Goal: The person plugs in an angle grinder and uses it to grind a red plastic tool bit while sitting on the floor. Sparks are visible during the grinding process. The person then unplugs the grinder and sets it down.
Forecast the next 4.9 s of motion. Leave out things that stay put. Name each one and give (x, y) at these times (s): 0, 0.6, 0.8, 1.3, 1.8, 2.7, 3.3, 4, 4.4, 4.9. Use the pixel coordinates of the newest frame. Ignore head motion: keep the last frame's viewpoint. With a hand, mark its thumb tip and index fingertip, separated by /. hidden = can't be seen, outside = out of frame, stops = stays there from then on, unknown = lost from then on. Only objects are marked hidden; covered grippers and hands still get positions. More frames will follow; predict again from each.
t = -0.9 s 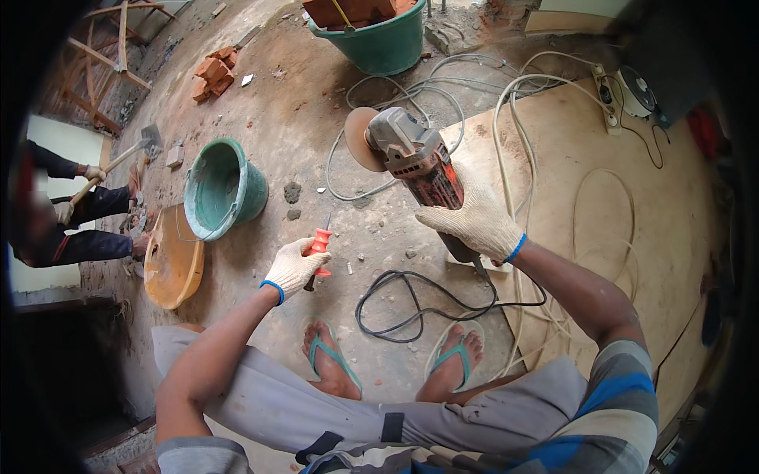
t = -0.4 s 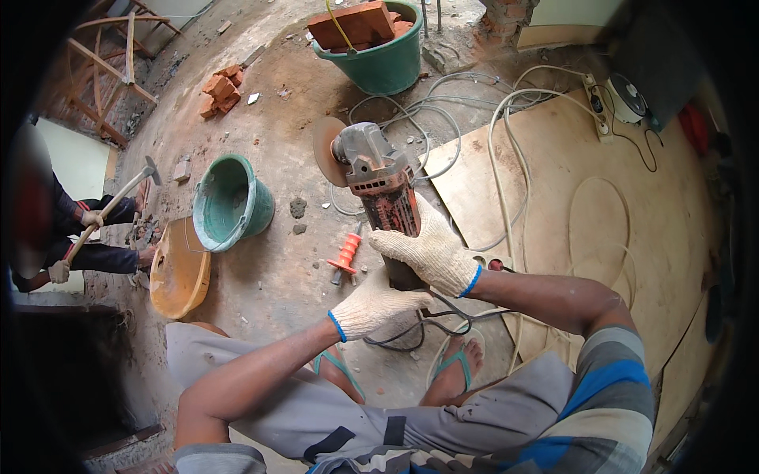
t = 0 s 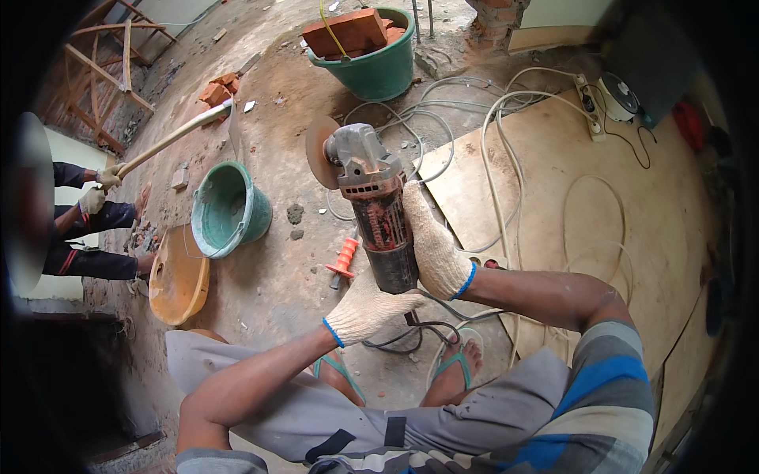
red and black angle grinder: (378, 207) (371, 206) (378, 198) (389, 187) (443, 153) (524, 132) (518, 128) (525, 142) stops
left hand: (419, 296)/(412, 276) (394, 308)/(393, 295) (392, 302)/(390, 289) (381, 280)/(411, 265) (404, 280)/(408, 271) (388, 333)/(380, 314) (384, 358)/(373, 340) (383, 350)/(382, 322) (451, 300)/(459, 268) (485, 284)/(489, 261)
right hand: (408, 188)/(367, 203) (378, 236)/(358, 240) (379, 231)/(354, 234) (398, 210)/(353, 215) (433, 166)/(416, 170) (522, 155)/(543, 139) (514, 155)/(528, 140) (460, 222)/(471, 219) (488, 270)/(507, 272) (490, 272)/(504, 269)

